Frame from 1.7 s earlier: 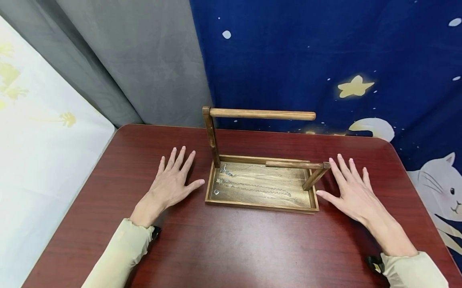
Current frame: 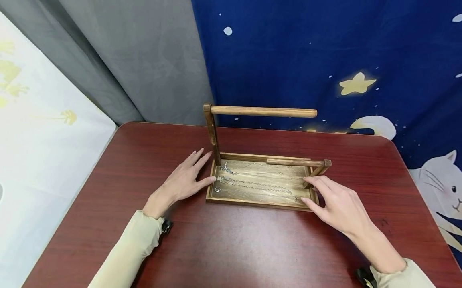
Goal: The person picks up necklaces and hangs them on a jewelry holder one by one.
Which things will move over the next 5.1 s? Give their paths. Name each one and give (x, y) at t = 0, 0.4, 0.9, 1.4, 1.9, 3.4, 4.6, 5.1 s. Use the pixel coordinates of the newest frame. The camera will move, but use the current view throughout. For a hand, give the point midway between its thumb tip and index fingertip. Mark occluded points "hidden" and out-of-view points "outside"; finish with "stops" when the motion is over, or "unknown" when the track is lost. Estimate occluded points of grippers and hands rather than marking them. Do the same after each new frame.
right hand: (301, 190) (292, 190) (283, 191) (276, 191) (271, 190) (262, 192) stops

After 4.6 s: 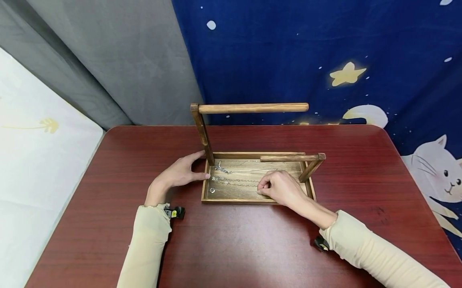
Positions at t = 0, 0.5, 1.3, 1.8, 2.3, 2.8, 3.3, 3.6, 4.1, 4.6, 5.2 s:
thin necklace with ring pendant: (243, 190) (243, 190) (243, 190) (244, 190) (246, 189) (249, 189) (254, 188) (257, 187) (265, 188) (275, 185) (291, 181)
right hand: (254, 192) (255, 192) (254, 189) (252, 188) (253, 183) (253, 184) (255, 182) (258, 182) (265, 180) (278, 178) (296, 175)

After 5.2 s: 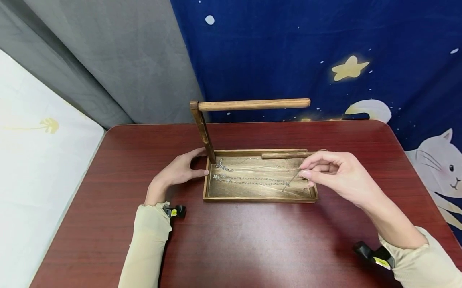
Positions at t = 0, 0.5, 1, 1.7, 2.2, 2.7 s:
thin necklace with ring pendant: (293, 178) (327, 186) (336, 173) (344, 153) (331, 137) (316, 127)
right hand: (298, 172) (329, 170) (351, 162) (354, 136) (341, 125) (328, 113)

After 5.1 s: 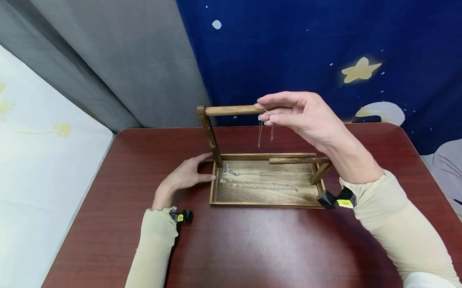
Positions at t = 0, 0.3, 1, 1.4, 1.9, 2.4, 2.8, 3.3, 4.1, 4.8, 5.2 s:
thin necklace with ring pendant: hidden (254, 129) (231, 130) (226, 131) (223, 134) (223, 137) (220, 137) (225, 138) stops

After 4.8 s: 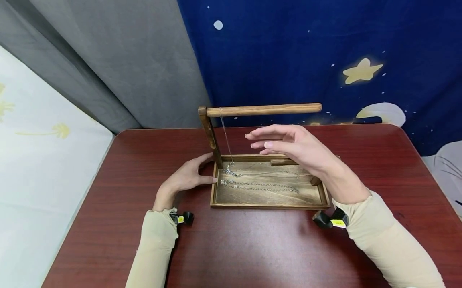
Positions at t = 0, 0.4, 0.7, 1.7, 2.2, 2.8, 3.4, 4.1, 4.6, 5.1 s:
right hand: (253, 139) (262, 143) (265, 147) (276, 171) (278, 177) (278, 181) (279, 182) (277, 182) (276, 183) (275, 185)

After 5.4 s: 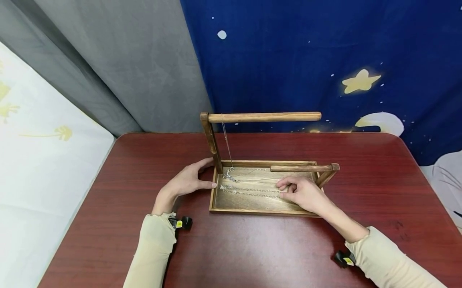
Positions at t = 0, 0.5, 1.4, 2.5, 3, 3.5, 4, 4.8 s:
silver link chain necklace with charms: (258, 192) (259, 192) (260, 193) (263, 194) (264, 195) (267, 196) (279, 191) (305, 183)
right hand: (274, 192) (274, 195) (276, 195) (274, 195) (275, 193) (278, 190) (287, 183) (315, 169)

